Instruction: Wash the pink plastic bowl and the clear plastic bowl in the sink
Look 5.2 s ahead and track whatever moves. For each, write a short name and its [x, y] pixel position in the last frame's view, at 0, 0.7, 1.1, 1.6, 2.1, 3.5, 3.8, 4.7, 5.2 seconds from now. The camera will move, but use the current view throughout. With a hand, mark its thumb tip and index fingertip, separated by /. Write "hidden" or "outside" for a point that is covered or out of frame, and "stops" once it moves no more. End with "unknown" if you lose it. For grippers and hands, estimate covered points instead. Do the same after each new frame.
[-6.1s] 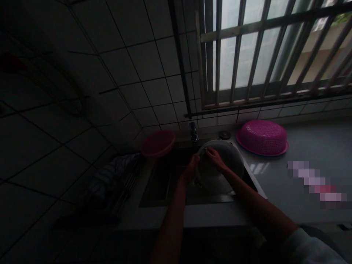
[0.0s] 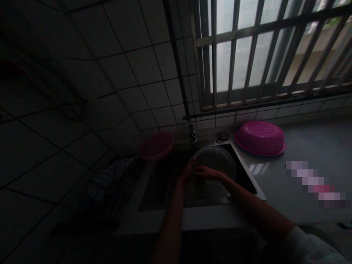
small dishcloth: [196, 175] [204, 155] [202, 158] [198, 165] [198, 167] [195, 167] [201, 154] [195, 162] [195, 167]
right hand: [193, 173]/[194, 175] [200, 155]/[199, 158] [200, 158]/[199, 160] [198, 165]/[197, 165] [198, 167]/[196, 165] [193, 167]/[192, 167] [202, 153]/[200, 155] [196, 165]/[194, 160] [195, 171]/[192, 166]

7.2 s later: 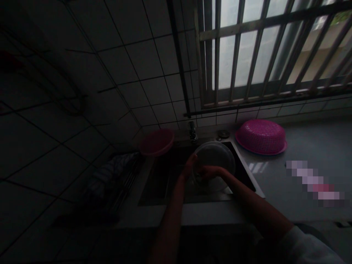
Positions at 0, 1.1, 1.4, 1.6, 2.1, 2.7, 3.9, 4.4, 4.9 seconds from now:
small dishcloth: [199, 175] [199, 161] [201, 160] [201, 155] [198, 162] [202, 153] [204, 154] [207, 152] [203, 151]
right hand: [200, 181]/[197, 178] [197, 162]/[197, 159] [198, 162]/[197, 159] [199, 158]/[198, 155] [196, 161]/[195, 159] [201, 154]/[199, 153] stops

